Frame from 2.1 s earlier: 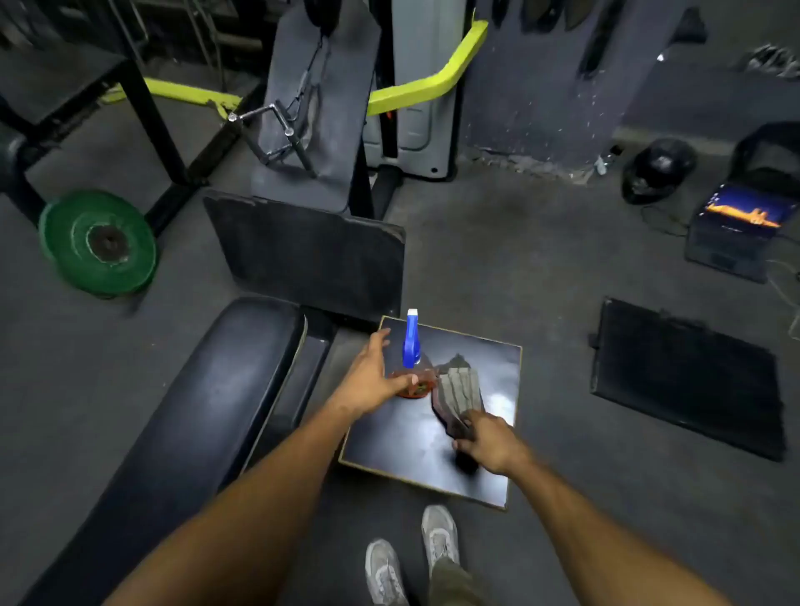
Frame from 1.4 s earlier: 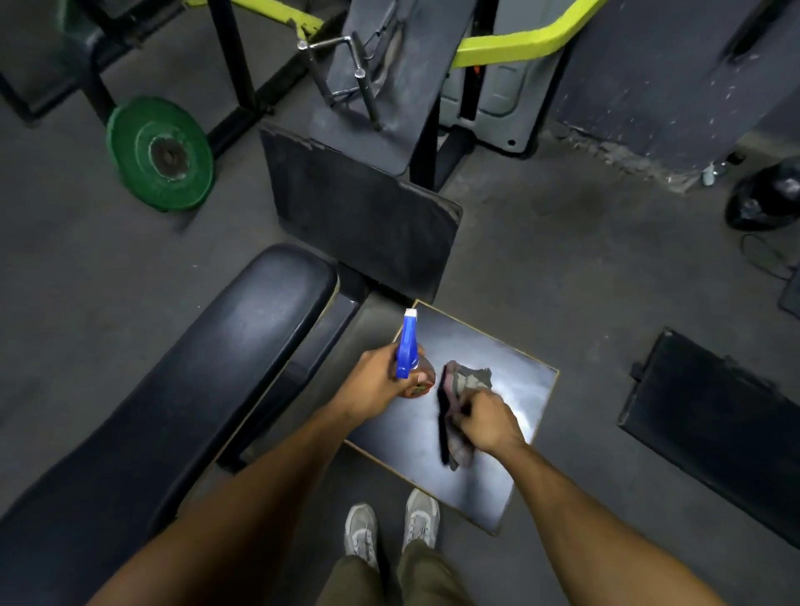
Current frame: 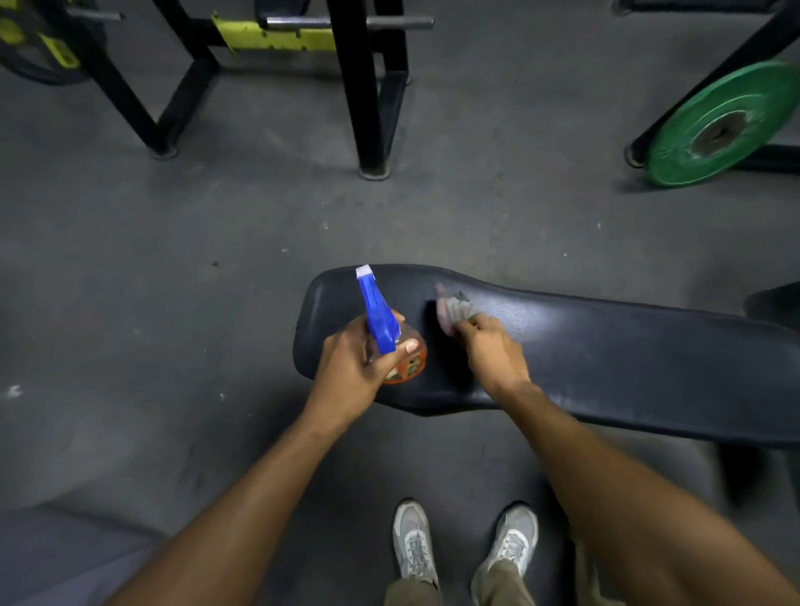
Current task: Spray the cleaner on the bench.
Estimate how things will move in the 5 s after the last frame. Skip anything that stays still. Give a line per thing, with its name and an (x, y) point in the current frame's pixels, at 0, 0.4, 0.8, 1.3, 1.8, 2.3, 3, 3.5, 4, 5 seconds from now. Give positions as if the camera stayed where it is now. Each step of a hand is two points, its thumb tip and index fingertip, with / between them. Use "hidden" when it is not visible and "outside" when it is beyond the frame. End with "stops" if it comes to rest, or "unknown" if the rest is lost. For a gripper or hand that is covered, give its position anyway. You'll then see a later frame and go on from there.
spray bottle with blue nozzle and orange cleaner: (394, 340) (413, 346) (549, 357) outside outside outside (788, 450) (778, 470) (724, 447) (688, 484)
gray striped cloth: (454, 312) (444, 337) (431, 323) stops
left hand: (412, 342)/(399, 326) (434, 351)/(422, 333) (565, 366)/(560, 350) outside outside/(792, 387) (705, 397)/(714, 349) (693, 400)/(704, 347) (695, 400)/(704, 347) (677, 392)/(683, 341) (650, 368)/(642, 319)
right hand: (470, 338)/(457, 325) (468, 370)/(462, 337) (563, 367)/(579, 310) outside outside outside outside outside (742, 410)/(740, 414) (705, 450)/(707, 456)

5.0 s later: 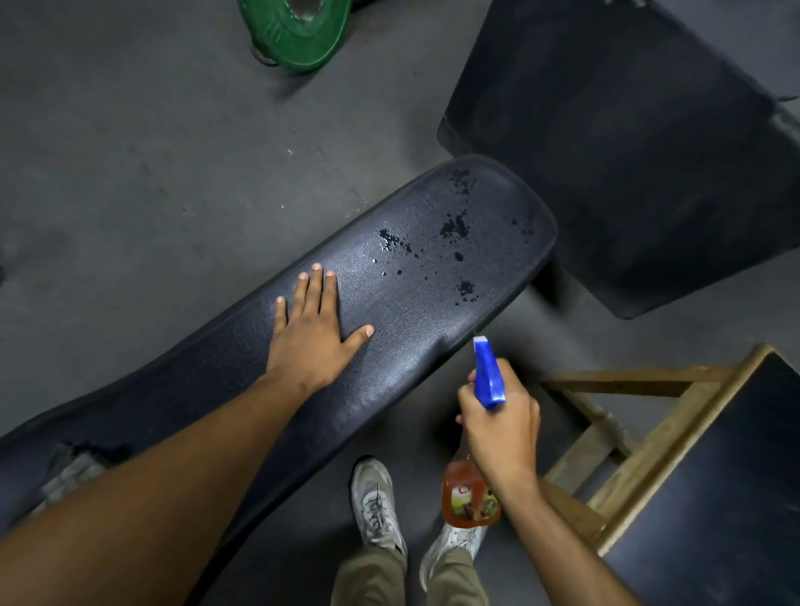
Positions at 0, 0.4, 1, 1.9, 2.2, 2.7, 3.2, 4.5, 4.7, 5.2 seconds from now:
spray bottle with blue nozzle and orange cleaner: (476, 440) (428, 470) (401, 469) (380, 494) (385, 497) (376, 549) (353, 558) outside outside outside
left hand: (370, 320)/(325, 267) (358, 352)/(314, 295) (298, 415)/(242, 358) (294, 456)/(234, 396) (296, 455)/(235, 396) (293, 455)/(232, 398) (272, 466)/(217, 408) outside outside outside
right hand: (464, 389)/(474, 384) (406, 427)/(418, 419) (379, 412)/(390, 404) (334, 445)/(351, 424) (336, 443)/(352, 430) (333, 500)/(350, 483) (327, 514)/(327, 516) outside outside outside

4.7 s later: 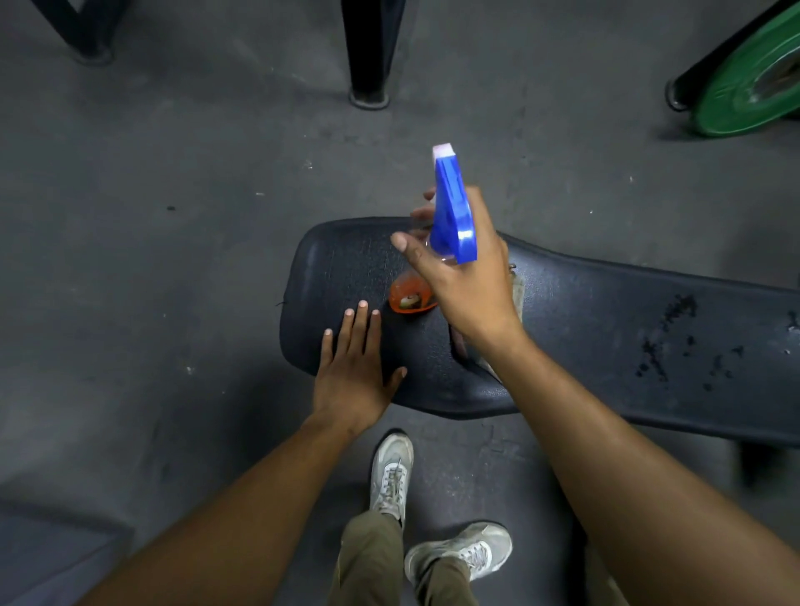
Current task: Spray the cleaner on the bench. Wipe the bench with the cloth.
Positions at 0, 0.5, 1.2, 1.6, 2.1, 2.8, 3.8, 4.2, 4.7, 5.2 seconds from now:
gray striped cloth: (500, 319) (500, 319) (490, 298) (569, 348) outside outside outside outside outside outside
left hand: (403, 361)/(370, 305) (404, 359)/(370, 302) (440, 392)/(413, 330) (499, 408)/(480, 341) (700, 426)/(698, 351) outside outside outside outside outside
right hand: (397, 238)/(429, 207) (406, 281)/(442, 204) (483, 351)/(481, 331) (615, 355)/(605, 368) outside outside outside outside outside outside

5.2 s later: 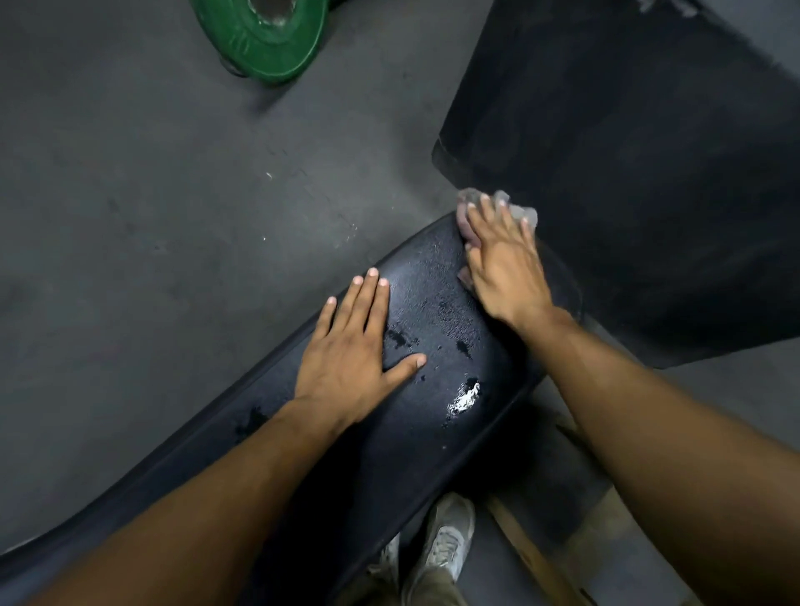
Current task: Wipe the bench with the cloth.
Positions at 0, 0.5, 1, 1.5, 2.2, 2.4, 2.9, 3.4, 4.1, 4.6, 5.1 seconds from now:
gray striped cloth: (494, 231) (481, 255) (469, 292) (452, 336) (510, 354) (504, 343) (523, 329) (422, 403) (380, 347) (317, 402) (269, 439)
left hand: (423, 351)/(379, 276) (374, 374)/(323, 304) (364, 394)/(316, 329) (356, 412)/(314, 348) (358, 413)/(312, 351) (356, 414)/(310, 356) (361, 418)/(317, 356) (323, 450)/(281, 389) (287, 488)/(230, 432) (281, 508)/(230, 445) (264, 539)/(204, 477)
right hand: (472, 254)/(470, 204) (468, 285)/(475, 238) (456, 349)/(456, 290) (451, 411)/(436, 344) (496, 414)/(496, 349) (464, 387)/(472, 336) (504, 359)/(520, 318) (418, 448)/(413, 390) (390, 390)/(384, 336) (338, 461)/(321, 405) (299, 507)/(262, 452)

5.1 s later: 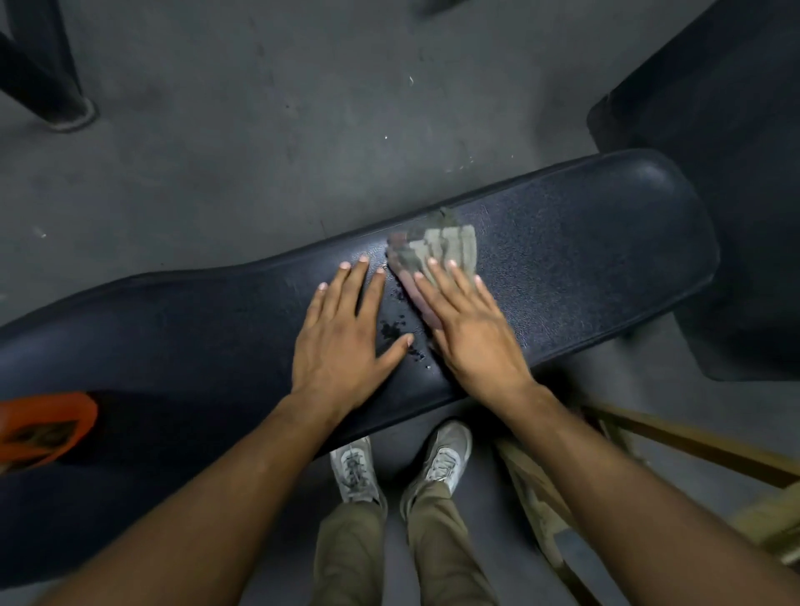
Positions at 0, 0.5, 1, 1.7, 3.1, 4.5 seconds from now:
gray striped cloth: (432, 260) (399, 243) (502, 275) (426, 312) (347, 292) (678, 230)
left hand: (407, 332)/(373, 268) (382, 348)/(347, 280) (383, 348)/(347, 280) (360, 383)/(321, 330) (305, 391)/(261, 334) (487, 347)/(457, 278)
right hand: (435, 324)/(421, 269) (391, 283)/(386, 237) (466, 302)/(484, 264) (397, 343)/(398, 293) (358, 322)/(349, 265) (691, 240)/(660, 210)

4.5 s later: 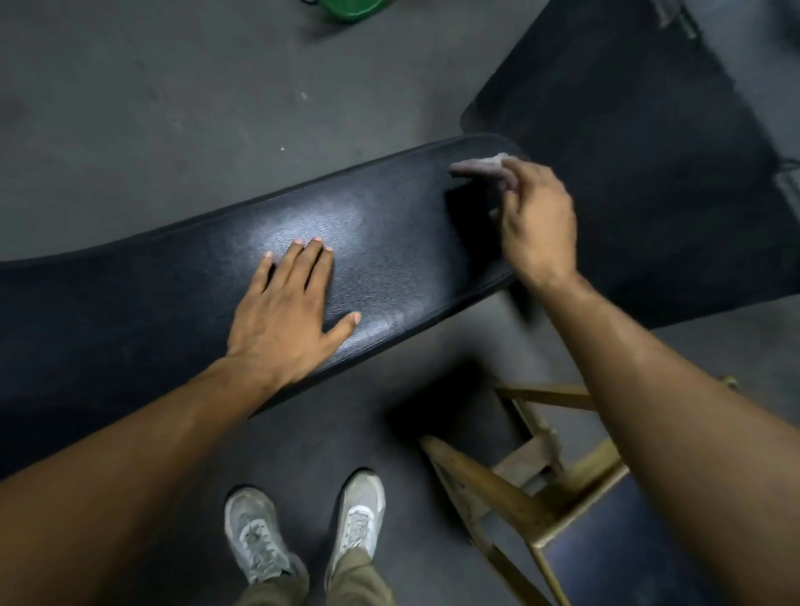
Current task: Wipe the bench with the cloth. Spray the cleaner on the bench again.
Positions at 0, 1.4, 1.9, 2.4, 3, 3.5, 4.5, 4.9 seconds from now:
spray bottle with blue nozzle and orange cleaner: outside outside outside (52, 365) (260, 472) (241, 516) (114, 547) (43, 574)
gray striped cloth: (490, 171) (478, 234) (478, 234) (478, 234) (478, 234) (478, 234) (478, 234) hidden
left hand: (355, 308)/(323, 247) outside outside (20, 501)/outside (136, 465)/(72, 394) (97, 465)/(22, 403) outside outside
right hand: (512, 186)/(488, 165) outside outside outside (180, 457)/(216, 408) (161, 501)/(198, 460) (10, 546)/(42, 519) outside

